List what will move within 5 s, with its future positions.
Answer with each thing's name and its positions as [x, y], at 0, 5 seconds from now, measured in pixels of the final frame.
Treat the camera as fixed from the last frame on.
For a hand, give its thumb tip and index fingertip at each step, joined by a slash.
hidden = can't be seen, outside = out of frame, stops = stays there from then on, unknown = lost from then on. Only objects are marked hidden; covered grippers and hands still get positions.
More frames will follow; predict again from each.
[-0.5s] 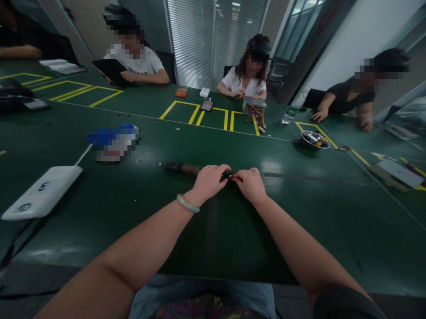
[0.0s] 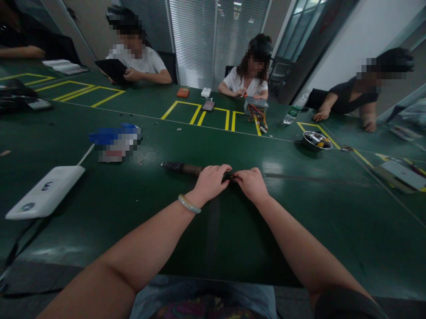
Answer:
black corded electric screwdriver: [198, 171] [296, 178]
left hand: [229, 180]/[231, 171] [234, 186]/[232, 158]
right hand: [235, 177]/[234, 177] [299, 188]/[304, 182]

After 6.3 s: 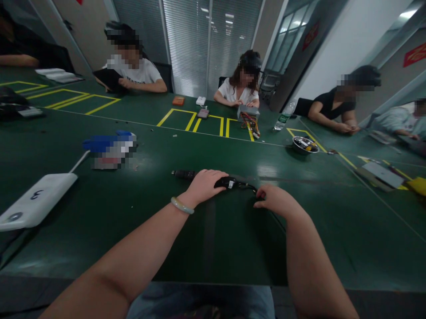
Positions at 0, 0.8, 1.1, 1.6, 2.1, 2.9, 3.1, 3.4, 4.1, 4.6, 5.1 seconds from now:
black corded electric screwdriver: [205, 178] [205, 180] [206, 180] [209, 181] [207, 181] [206, 181] [207, 181] [206, 181] [207, 181] [207, 180] [283, 181]
left hand: [226, 188]/[229, 176] [225, 190]/[229, 179] [235, 193]/[239, 184] [240, 190]/[240, 189] [241, 191]/[240, 189] [241, 191]/[241, 188] [240, 190]/[241, 188] [239, 190]/[240, 187] [240, 190]/[241, 186] [241, 189]/[245, 176] [228, 179]/[229, 166]
right hand: [255, 205]/[257, 197] [262, 176]/[261, 170] [250, 188]/[246, 186] [250, 188]/[246, 187] [248, 189]/[244, 189] [247, 189]/[242, 189] [246, 189]/[242, 188] [245, 188]/[242, 187] [244, 188]/[239, 186] [243, 187]/[238, 184] [320, 197]/[314, 193]

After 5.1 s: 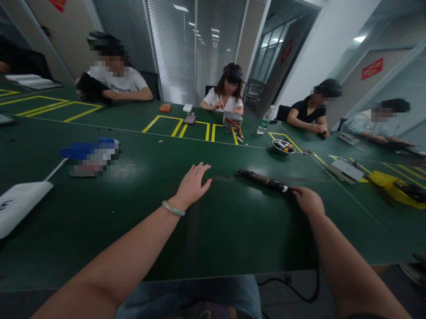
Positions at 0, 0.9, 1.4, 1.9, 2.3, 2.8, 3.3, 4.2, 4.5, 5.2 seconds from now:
black corded electric screwdriver: [264, 180] [322, 195] [322, 195] [322, 195] [322, 195] [322, 195] [316, 195] [189, 181] [187, 179] [192, 182]
left hand: [210, 180]/[211, 167] [216, 192]/[214, 176] unknown
right hand: [295, 192]/[291, 189] [275, 185]/[286, 172] unknown

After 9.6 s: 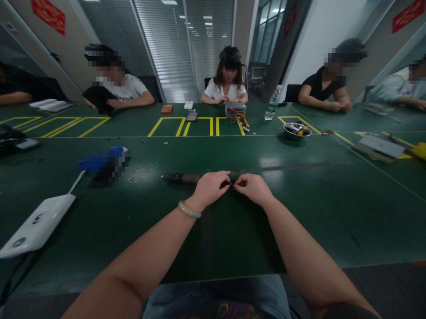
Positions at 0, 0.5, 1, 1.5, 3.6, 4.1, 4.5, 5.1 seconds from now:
left hand: [229, 185]/[229, 183] [229, 186]/[230, 183] [223, 179]/[225, 171] [115, 166]/[92, 163] [100, 181]/[81, 180] [100, 181]/[82, 178] [99, 167]/[64, 163] [222, 188]/[226, 178]

